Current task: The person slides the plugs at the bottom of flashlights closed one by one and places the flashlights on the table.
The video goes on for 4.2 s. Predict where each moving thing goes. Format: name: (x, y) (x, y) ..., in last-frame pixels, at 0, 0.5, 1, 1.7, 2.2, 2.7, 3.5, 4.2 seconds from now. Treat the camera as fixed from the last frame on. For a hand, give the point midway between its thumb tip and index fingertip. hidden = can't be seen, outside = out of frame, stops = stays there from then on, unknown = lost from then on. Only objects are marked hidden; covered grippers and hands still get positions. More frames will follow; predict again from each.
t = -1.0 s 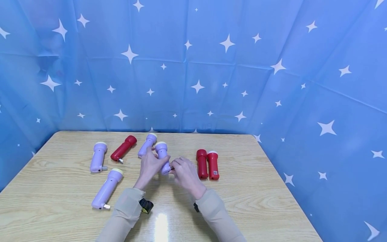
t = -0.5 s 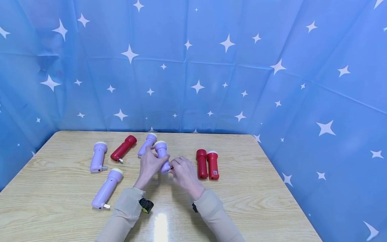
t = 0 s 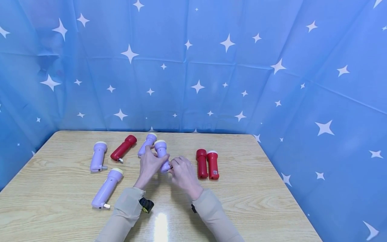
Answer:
lavender flashlight: (163, 156) (162, 156) (163, 156) (163, 157) (163, 158) (166, 159) (174, 163) (189, 162)
left hand: (165, 151) (165, 152) (165, 152) (166, 152) (166, 154) (169, 155) (179, 158) (194, 158)
right hand: (174, 167) (174, 168) (174, 168) (173, 169) (173, 170) (178, 167) (204, 162) (204, 162)

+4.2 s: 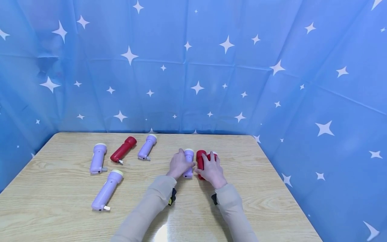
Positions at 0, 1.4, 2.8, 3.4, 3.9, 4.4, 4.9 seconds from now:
lavender flashlight: (147, 147) (147, 147) (148, 147) (147, 149) (145, 151) (145, 154) (148, 155)
left hand: (194, 159) (168, 141) (152, 147) (151, 149) (149, 150) (148, 151) (150, 154)

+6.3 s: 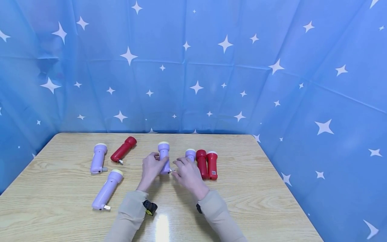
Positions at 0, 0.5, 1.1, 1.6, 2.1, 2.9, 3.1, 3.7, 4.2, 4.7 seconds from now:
lavender flashlight: (164, 158) (165, 157) (166, 158) (166, 158) (167, 157) (168, 157) (168, 157) (169, 157) (167, 157) (172, 160)
left hand: (168, 156) (169, 156) (170, 157) (170, 156) (171, 157) (172, 156) (172, 156) (172, 157) (171, 157) (177, 159)
right hand: (178, 168) (175, 167) (176, 166) (177, 167) (178, 167) (177, 167) (177, 168) (176, 168) (180, 167) (191, 165)

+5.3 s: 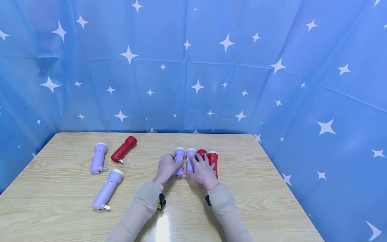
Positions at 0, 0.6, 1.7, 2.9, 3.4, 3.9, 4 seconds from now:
lavender flashlight with yellowish rim: (107, 190) (107, 190) hidden (107, 189) (110, 187) (120, 180) (123, 178)
left hand: (185, 163) (185, 162) (126, 174) (116, 189) (118, 187) (127, 179) (130, 177)
right hand: (192, 165) (191, 165) (191, 165) (178, 168) stops

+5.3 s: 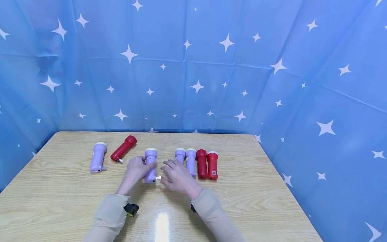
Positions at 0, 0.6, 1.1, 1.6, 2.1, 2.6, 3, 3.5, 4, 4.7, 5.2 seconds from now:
lavender flashlight with yellowish rim: (151, 165) (155, 164) (156, 164) (158, 163) (159, 162) (158, 161) (159, 161) (159, 160) (160, 161) (162, 161) (165, 161)
left hand: (155, 164) (159, 163) (160, 162) (162, 162) (162, 161) (162, 161) (162, 160) (162, 161) (164, 161) (165, 159) (170, 159)
right hand: (165, 175) (164, 177) (165, 175) (167, 177) (168, 175) (169, 175) (169, 174) (169, 174) (169, 174) (168, 174) (177, 167)

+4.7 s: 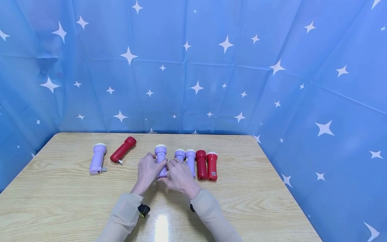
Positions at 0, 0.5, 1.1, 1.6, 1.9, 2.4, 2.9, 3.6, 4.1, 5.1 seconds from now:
left hand: (165, 160) (170, 160) (173, 161) (173, 162) (174, 163) (150, 150) (133, 145) (130, 149) (130, 151) (132, 156)
right hand: (168, 174) (177, 167) (179, 168) unknown

